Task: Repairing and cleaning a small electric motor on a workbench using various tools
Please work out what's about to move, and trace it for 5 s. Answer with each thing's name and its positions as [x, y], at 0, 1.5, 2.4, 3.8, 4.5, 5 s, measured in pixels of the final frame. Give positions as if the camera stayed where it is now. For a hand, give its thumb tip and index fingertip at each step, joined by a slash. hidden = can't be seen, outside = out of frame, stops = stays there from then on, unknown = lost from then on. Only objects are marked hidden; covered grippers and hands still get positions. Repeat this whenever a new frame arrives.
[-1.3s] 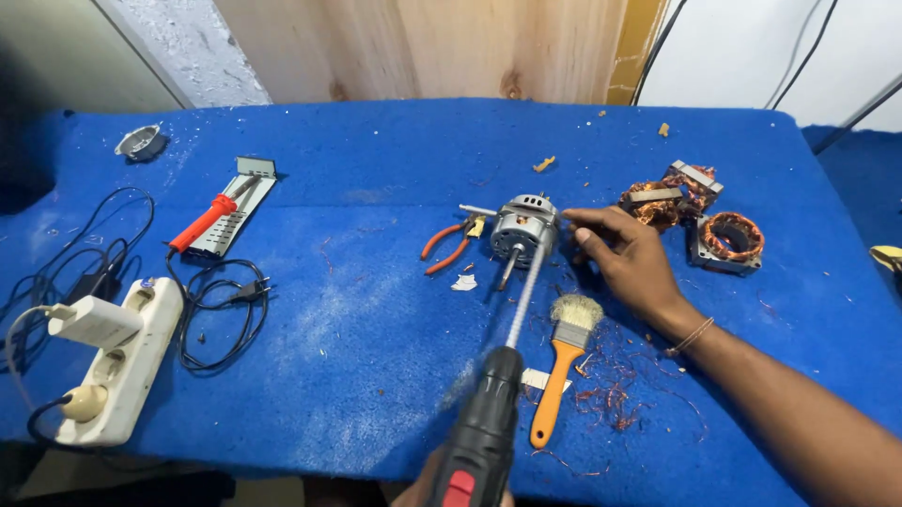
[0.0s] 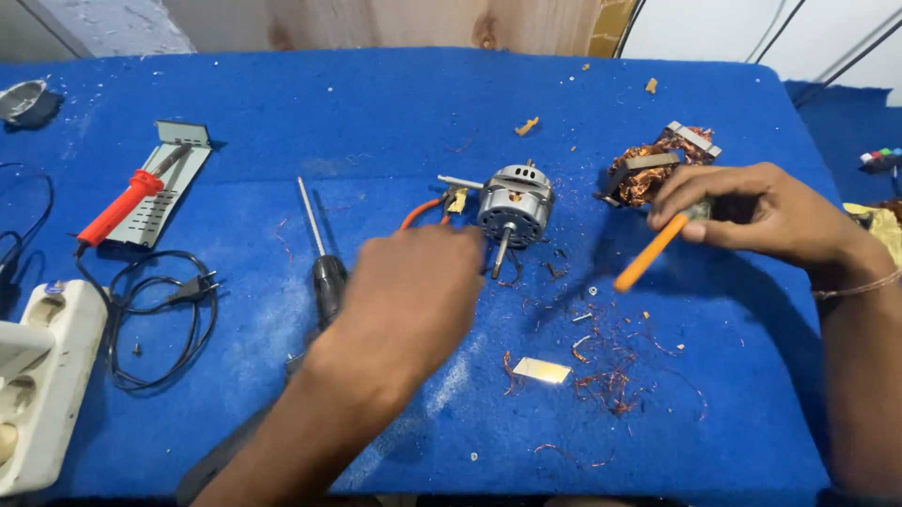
orange-handled paintbrush: [668, 237] [637, 284] stops
small silver electric motor: [514, 206] [514, 206] [563, 221] [548, 214] [554, 220] [555, 221]
left hand: [471, 284]/[459, 266] [448, 200]/[467, 204] [533, 218]/[544, 204] [536, 211]/[539, 203] [537, 215]/[540, 203] [546, 215]/[551, 199]
right hand: [681, 238]/[656, 229] [595, 195]/[584, 194] [607, 203]/[581, 187] [583, 221]/[560, 186] [587, 222]/[559, 192] [588, 217]/[589, 198]

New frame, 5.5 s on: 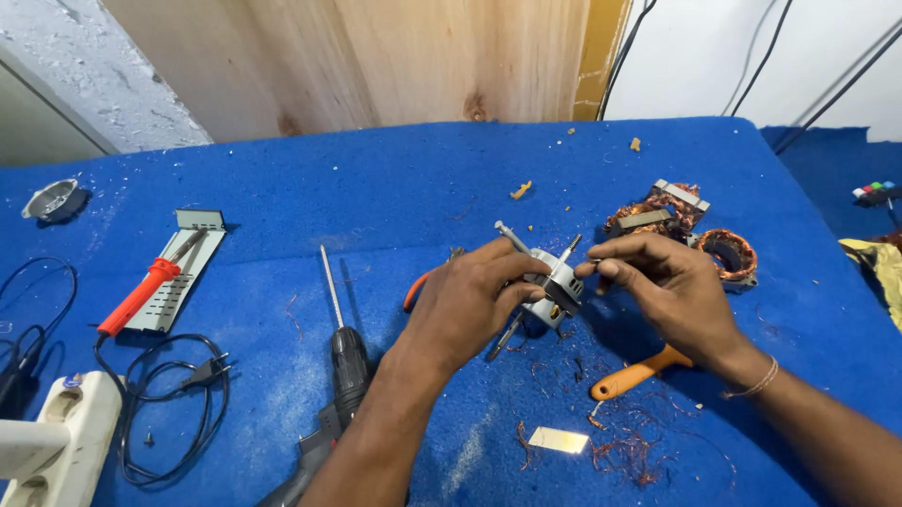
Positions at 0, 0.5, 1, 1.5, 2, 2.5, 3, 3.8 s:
right hand: [601, 266]/[588, 249] [570, 281]/[569, 266] [572, 288]/[563, 273] [569, 292]/[554, 271] [567, 298]/[550, 263] [570, 297]/[556, 281] [557, 309]/[554, 276] [557, 293]/[561, 272]

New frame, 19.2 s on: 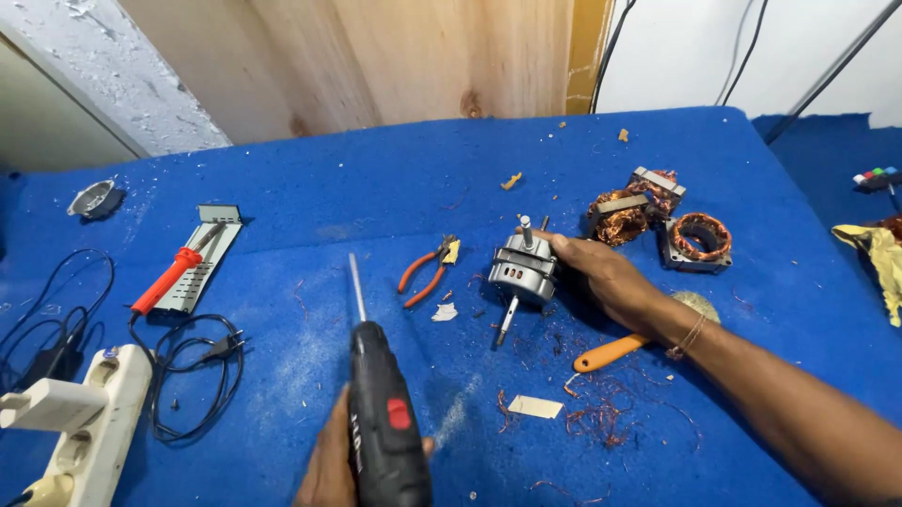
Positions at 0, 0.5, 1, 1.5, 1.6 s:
black cordless drill: hidden [426, 375] [419, 349] stops
right hand: [556, 241]/[523, 237] [556, 255]/[551, 249] [555, 267]/[563, 245] [550, 275]/[547, 261] [550, 275]/[547, 264]

